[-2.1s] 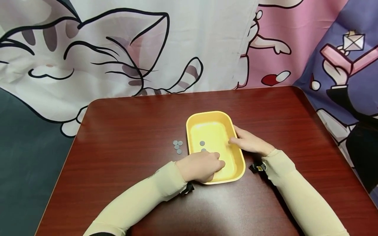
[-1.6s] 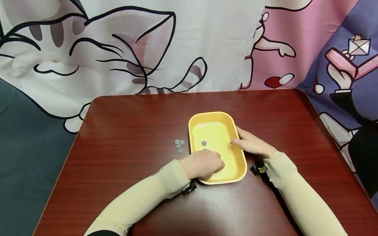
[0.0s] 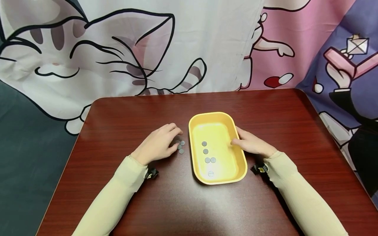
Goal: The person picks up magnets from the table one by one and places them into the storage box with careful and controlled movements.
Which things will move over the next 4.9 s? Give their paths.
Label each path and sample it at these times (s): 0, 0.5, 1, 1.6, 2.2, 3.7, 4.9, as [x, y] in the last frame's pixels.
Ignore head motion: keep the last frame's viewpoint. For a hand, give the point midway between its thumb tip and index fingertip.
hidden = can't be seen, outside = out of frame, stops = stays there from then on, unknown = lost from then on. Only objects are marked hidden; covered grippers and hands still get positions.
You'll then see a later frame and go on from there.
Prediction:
left hand: [179, 139] [178, 142] [176, 143] [171, 140] [168, 138] [195, 137] [220, 151]

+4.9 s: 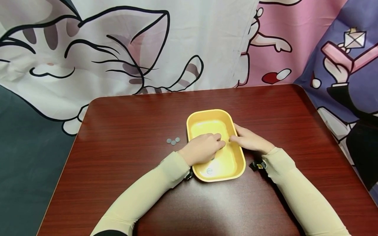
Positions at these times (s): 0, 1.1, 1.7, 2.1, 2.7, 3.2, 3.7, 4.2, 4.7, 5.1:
left hand: [218, 148] [214, 146] [202, 141] [184, 136] [173, 139] [169, 141] [164, 141] [166, 140] [178, 142] [201, 148]

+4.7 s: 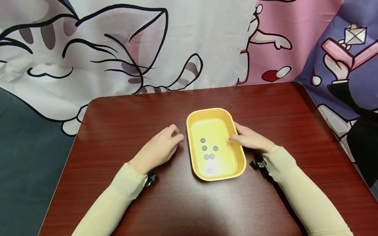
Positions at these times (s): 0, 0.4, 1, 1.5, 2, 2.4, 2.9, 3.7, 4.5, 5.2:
left hand: [178, 141] [201, 147] [220, 160] [226, 163] [226, 163] [222, 163] [219, 155] [186, 138] [173, 138] [169, 138]

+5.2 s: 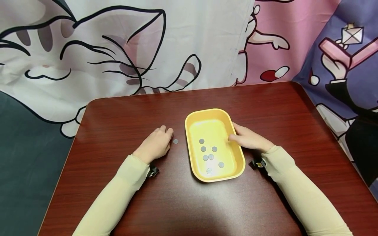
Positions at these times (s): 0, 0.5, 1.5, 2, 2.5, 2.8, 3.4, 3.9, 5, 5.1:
left hand: [167, 139] [170, 136] [200, 130] [201, 131] [197, 125] [189, 125] [179, 138] [176, 141] [183, 134] [188, 134]

